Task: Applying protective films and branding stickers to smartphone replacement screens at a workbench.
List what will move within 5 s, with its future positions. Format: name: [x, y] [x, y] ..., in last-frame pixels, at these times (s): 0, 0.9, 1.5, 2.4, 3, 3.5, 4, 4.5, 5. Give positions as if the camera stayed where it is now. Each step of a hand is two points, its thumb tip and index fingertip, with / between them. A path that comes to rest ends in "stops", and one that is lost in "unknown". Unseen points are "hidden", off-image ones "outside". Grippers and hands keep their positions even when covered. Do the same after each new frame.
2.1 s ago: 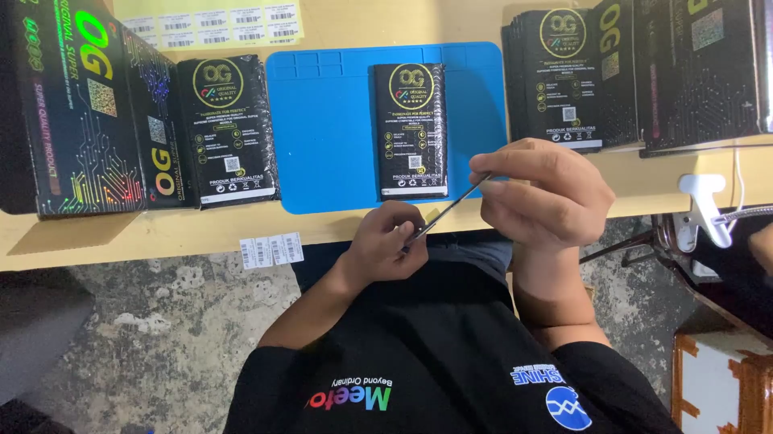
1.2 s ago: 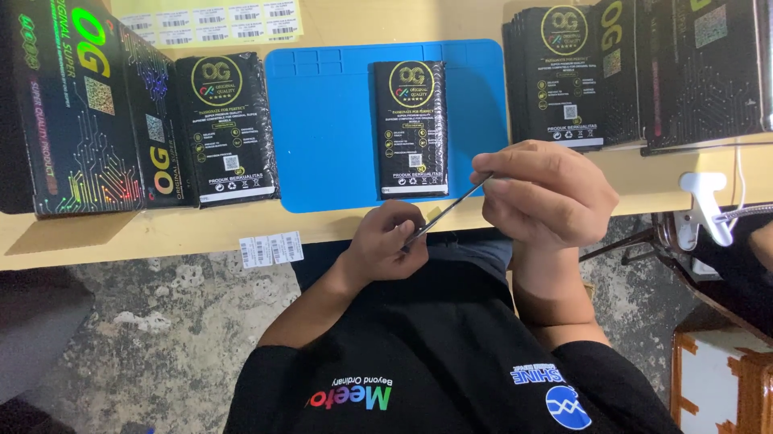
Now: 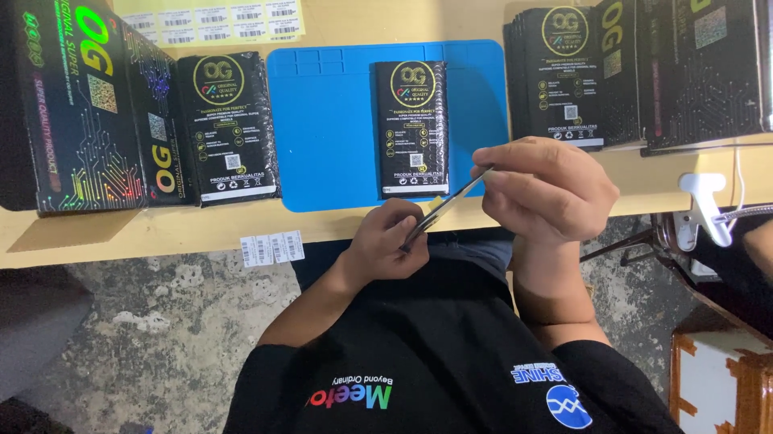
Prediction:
left hand: [423, 233]/[419, 218] [426, 234]/[421, 217] [424, 235]/[424, 219] [420, 238]/[402, 200] [419, 249]/[405, 193] [420, 249]/[409, 193] [418, 252]/[407, 189] [418, 251]/[407, 181] [413, 259]/[405, 193]
right hand: [480, 180]/[486, 186] [485, 176]/[489, 178] [480, 174]/[487, 181] [494, 168]/[506, 167] [482, 152]/[491, 155] [474, 148]/[483, 154] [481, 154]/[488, 154] [487, 162]/[499, 161] [484, 159]/[493, 157]

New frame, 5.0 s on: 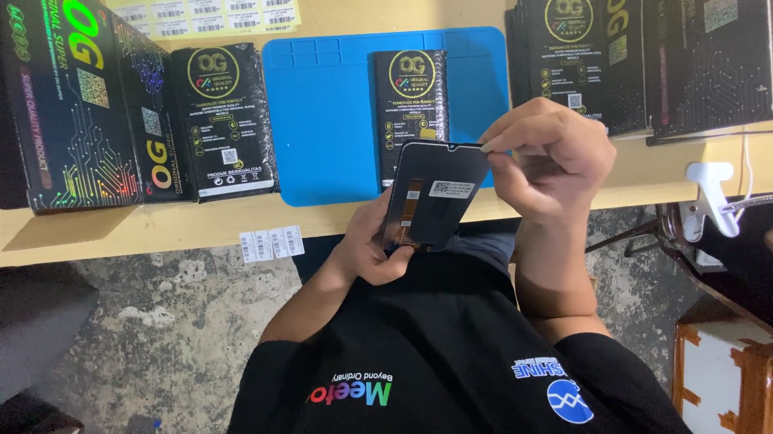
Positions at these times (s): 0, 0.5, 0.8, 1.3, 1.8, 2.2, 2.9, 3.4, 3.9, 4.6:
smartphone replacement screen: [432, 194] [432, 196] [434, 209] [437, 224] [440, 227] [440, 228] [441, 230] [441, 223] [439, 222] [421, 192]
left hand: [412, 253]/[402, 185] [413, 250]/[405, 181] [409, 251]/[399, 193] [421, 254]/[424, 227] [417, 260]/[418, 230] [414, 258]/[410, 229] [413, 259]/[412, 233] [412, 257]/[408, 215] [409, 259]/[425, 220] [407, 255]/[411, 192]
right hand: [482, 150]/[492, 147] [488, 152]/[499, 151] [486, 173]/[492, 166] [483, 184]/[493, 196] [486, 197]/[500, 205] [499, 203]/[511, 199] [496, 212]/[502, 202] [499, 207]/[504, 192] [502, 215]/[509, 199] [465, 160]/[484, 124]

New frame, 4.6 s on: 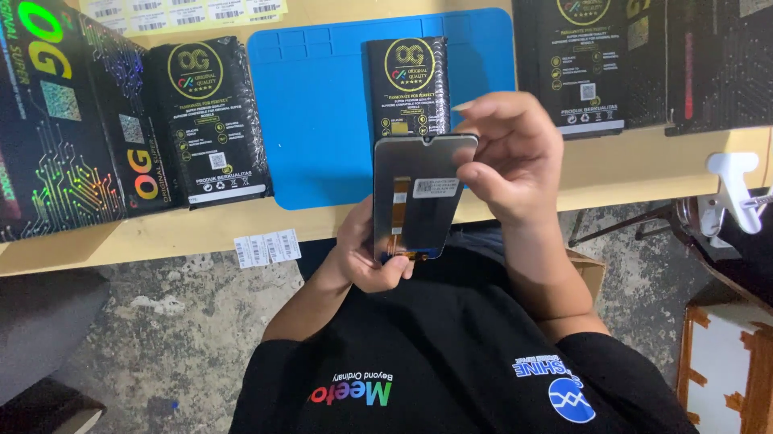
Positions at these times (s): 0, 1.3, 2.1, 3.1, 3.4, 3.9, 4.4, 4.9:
smartphone replacement screen: [418, 195] [440, 262] [418, 187] [425, 179] [428, 182] [429, 173] [427, 159] [431, 173]
left hand: [404, 260]/[408, 195] [408, 249]/[417, 240] [407, 241]/[413, 208] [449, 238]/[435, 194] [441, 223]/[436, 214] [441, 235]/[423, 189] [437, 252]/[443, 220] [421, 249]/[442, 240]
right hand: [464, 163]/[486, 122] [480, 216]/[469, 220] [459, 209]/[443, 164] [417, 216]/[414, 150] [420, 221]/[413, 154] [417, 216]/[409, 138] [418, 211]/[416, 130] [426, 217]/[423, 143]

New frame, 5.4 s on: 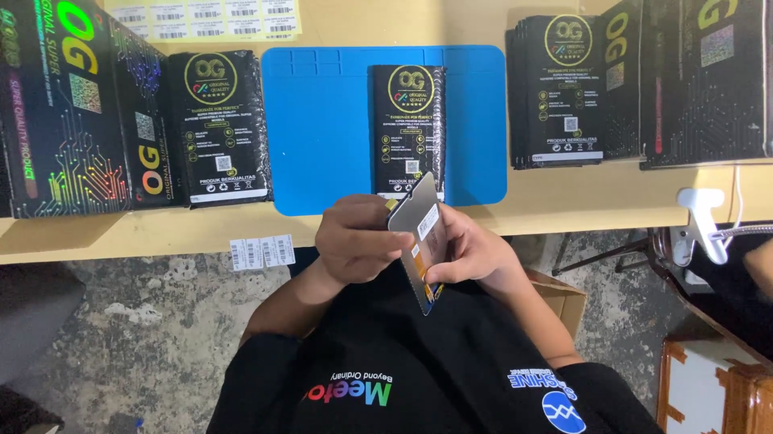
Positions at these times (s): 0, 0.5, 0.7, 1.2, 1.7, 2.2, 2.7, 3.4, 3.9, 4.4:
smartphone replacement screen: [420, 241] [414, 201] [461, 131] [448, 134] [436, 127] [442, 133] [432, 130] [428, 116] [444, 130] [454, 155]
clear protective film with gold OG logo: hidden hidden hidden hidden [436, 127] [441, 133] [418, 153] [413, 223] [472, 197] [475, 193]
left hand: [397, 245]/[413, 244] [382, 205]/[391, 186] [397, 209]/[430, 196] [408, 200]/[414, 199] [390, 198]/[374, 168] [399, 209]/[393, 185] [396, 206]/[385, 187] [392, 201]/[379, 171] [395, 212]/[388, 178] [401, 212]/[401, 163]
right hand: [418, 279]/[411, 231] [410, 242]/[415, 193] [435, 170]/[466, 122] [499, 180]/[443, 113] [523, 117]/[513, 95] [518, 83]/[511, 85] [426, 175]/[418, 174] [439, 268]/[437, 267] [551, 192]/[540, 198] [542, 172]/[544, 181]

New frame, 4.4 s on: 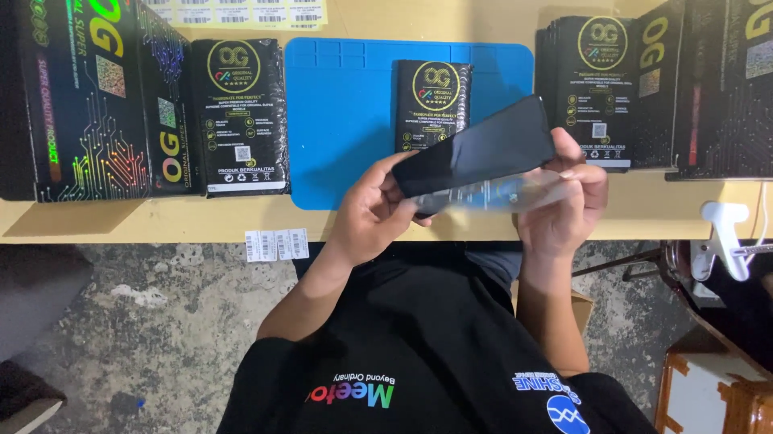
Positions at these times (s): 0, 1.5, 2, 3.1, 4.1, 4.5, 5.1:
smartphone replacement screen: [473, 153] [466, 160] [467, 157] [462, 179] [457, 203] [460, 205] [471, 212]
clear protective film with gold OG logo: [493, 193] [460, 195] [461, 211] [462, 181] [457, 202] [460, 198] [473, 197]
left hand: [416, 208]/[419, 159] [386, 197]/[379, 164] [388, 191]/[382, 158] [390, 200]/[395, 159] [377, 181]/[404, 174] [384, 185]/[408, 177] [390, 199]/[408, 187]
right hand: [563, 175]/[564, 184] [548, 198]/[546, 203] [540, 226]/[534, 222] [541, 186]/[548, 198] [540, 193]/[541, 202] [546, 183]/[549, 194] [565, 198]/[569, 206]

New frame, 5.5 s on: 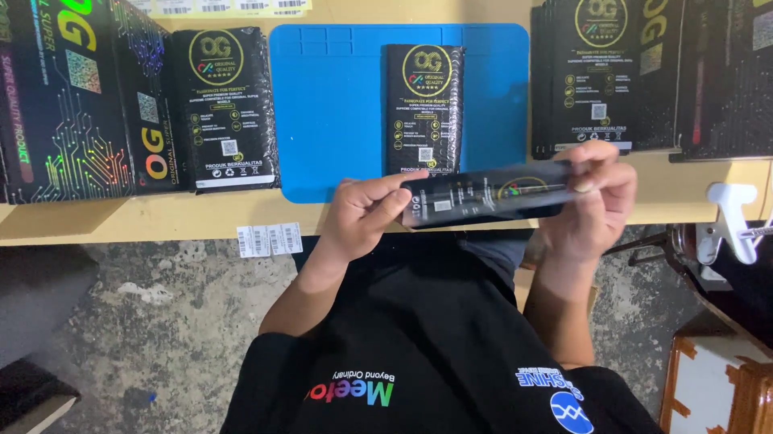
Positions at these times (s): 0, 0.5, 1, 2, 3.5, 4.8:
smartphone replacement screen: [486, 194] [481, 200] [457, 143] [402, 110] [417, 114] [423, 93]
clear protective film with gold OG logo: [488, 195] [493, 205] [460, 143] [402, 110] [417, 114] [423, 93]
left hand: [398, 195]/[414, 176] [410, 193]/[428, 173] [392, 184]/[400, 156] [386, 187]/[365, 129] [398, 175]/[384, 125] [415, 158]/[401, 113]
right hand: [588, 182]/[592, 191] [596, 209]/[590, 218] [604, 184]/[605, 188] [391, 252]/[369, 181] [418, 208]/[402, 173] [446, 153]/[449, 79]

